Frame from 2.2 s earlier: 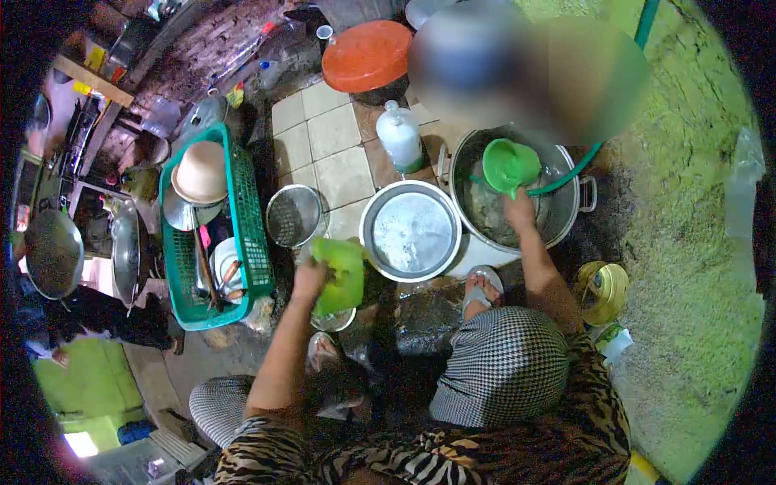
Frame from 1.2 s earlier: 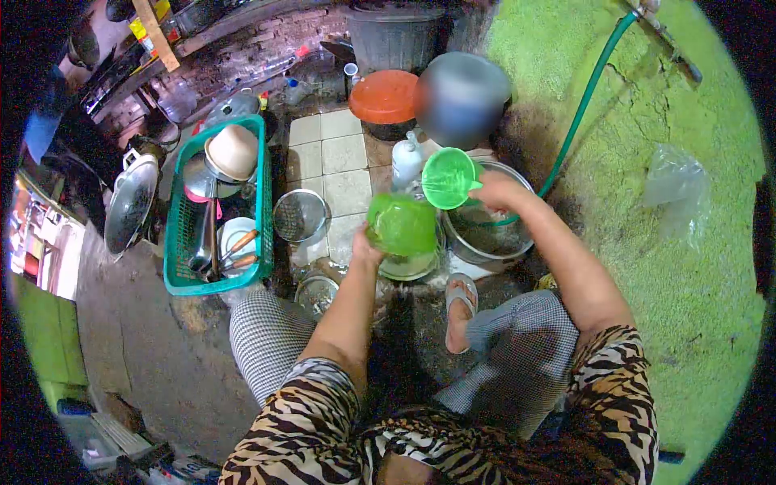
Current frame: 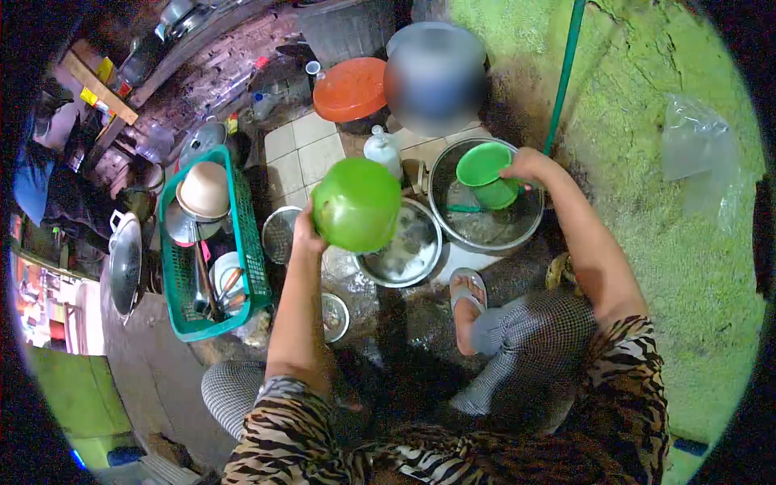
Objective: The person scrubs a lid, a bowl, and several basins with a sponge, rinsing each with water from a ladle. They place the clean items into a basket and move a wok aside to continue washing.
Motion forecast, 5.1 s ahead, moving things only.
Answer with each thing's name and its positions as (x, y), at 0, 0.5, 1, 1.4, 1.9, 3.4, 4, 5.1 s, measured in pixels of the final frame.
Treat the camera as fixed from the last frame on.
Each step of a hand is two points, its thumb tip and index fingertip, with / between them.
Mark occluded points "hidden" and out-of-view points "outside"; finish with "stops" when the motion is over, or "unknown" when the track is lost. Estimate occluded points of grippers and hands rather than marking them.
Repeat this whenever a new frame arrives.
lime green plastic bowl: (356, 205) (445, 180) (472, 199) (470, 197) (475, 204) (485, 204) (437, 212) (196, 167)
green plastic water ladle: (489, 173) (495, 118) (452, 41) (410, 136) stops
left hand: (316, 197)/(331, 191) (403, 177)/(419, 170) (470, 234)/(466, 233) (478, 226)/(480, 226) (478, 227)/(478, 223) (474, 185)/(464, 197) (382, 220)/(409, 212) (178, 189)/(189, 191)
right hand: (502, 172)/(514, 175) (521, 153)/(516, 143) (464, 66)/(464, 54) (464, 150)/(462, 144) (471, 188)/(472, 186) (506, 216)/(506, 215) (500, 220)/(507, 217) (477, 268)/(490, 241)

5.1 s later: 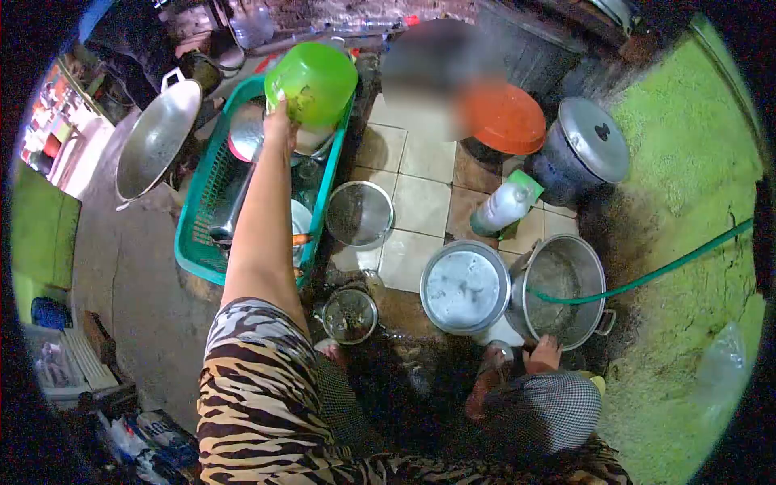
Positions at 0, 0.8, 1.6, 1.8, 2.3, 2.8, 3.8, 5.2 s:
green plastic water ladle: (525, 188) (525, 188) (524, 190) (543, 167) (578, 282) (547, 302) (666, 173) (616, 76)
left hand: (281, 94)/(288, 104) (462, 243)/(461, 237) (515, 232)/(508, 227) (534, 226)/(527, 218) (553, 349)/(548, 335) (436, 366)/(420, 336) (450, 307)/(425, 280) unknown
right hand: (525, 353)/(547, 336) (529, 349)/(543, 336) (534, 339)/(541, 333) (536, 339)/(541, 335) (563, 314)/(553, 311) (546, 319)/(546, 322) (643, 210)/(649, 202) (601, 113)/(606, 110)

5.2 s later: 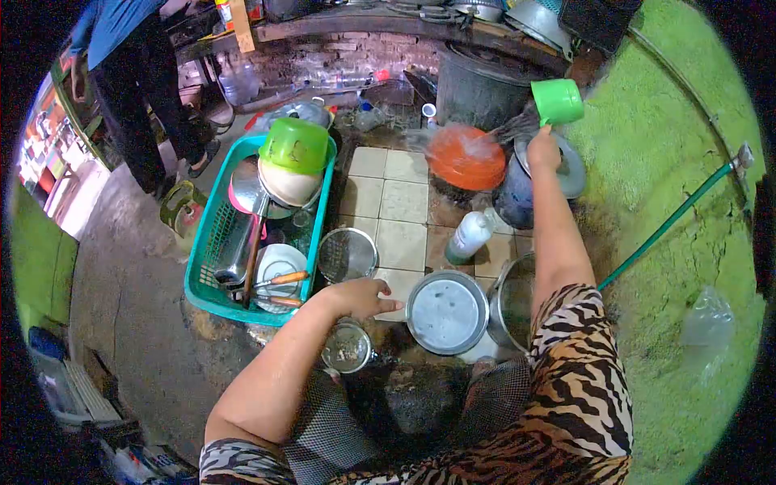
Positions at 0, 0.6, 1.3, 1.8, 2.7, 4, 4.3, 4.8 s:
green plastic water ladle: (557, 102) (546, 310) (532, 302) (520, 306) (525, 303) (519, 277) (522, 258) (520, 304)
stainless steel basin: (447, 313) (447, 313) (447, 313) (433, 306) (417, 219) (438, 299) (440, 301) (444, 295)
right hand: (542, 139)/(547, 136) (539, 335)/(546, 328) (536, 329)/(534, 330) (526, 340)/(528, 333) (530, 335)/(529, 334) (531, 322)/(536, 312) (527, 307)/(531, 302) (525, 327)/(528, 318)

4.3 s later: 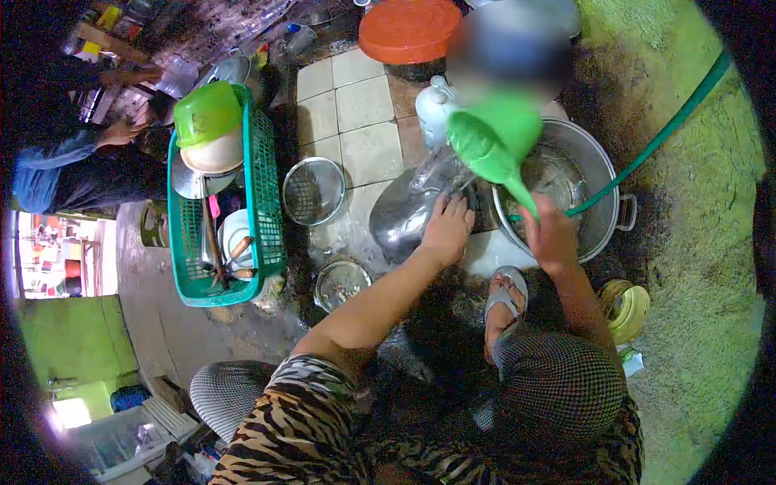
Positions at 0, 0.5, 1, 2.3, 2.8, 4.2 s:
green plastic water ladle: (495, 136) (532, 195) (504, 189) (555, 181) stops
stainless steel basin: (415, 216) (416, 207) (423, 212) (421, 234) (420, 236) (384, 204)
left hand: (464, 228)/(466, 214) (374, 204)/(364, 193) (425, 230)/(409, 217) (407, 281)/(409, 293) (393, 303)/(398, 309) (371, 257)/(344, 244)
right hand: (525, 210)/(533, 199) (546, 224)/(548, 212) (549, 248)/(557, 235) (533, 189)/(541, 179) (409, 280)/(406, 247) (454, 207)/(462, 204)

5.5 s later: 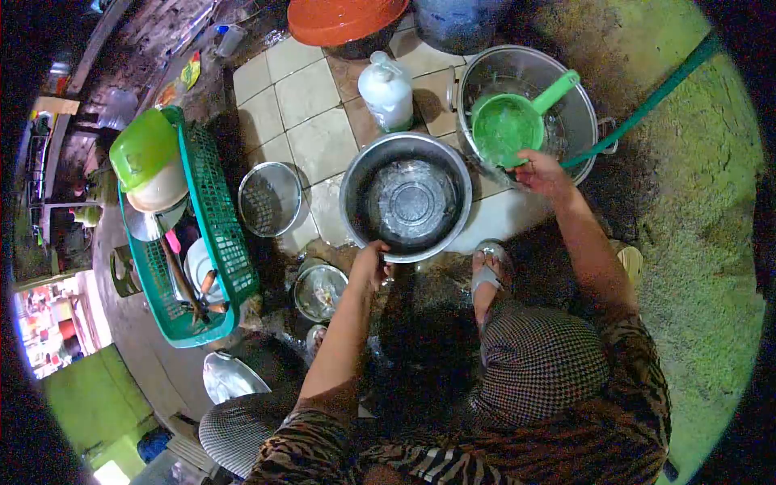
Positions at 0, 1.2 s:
green plastic water ladle: (508, 129) (520, 93)
stainless steel basin: (406, 198) (305, 153)
left hand: (382, 242)/(388, 252) (246, 190)/(238, 150)
right hand: (521, 151)/(512, 154) (511, 130)/(521, 117)

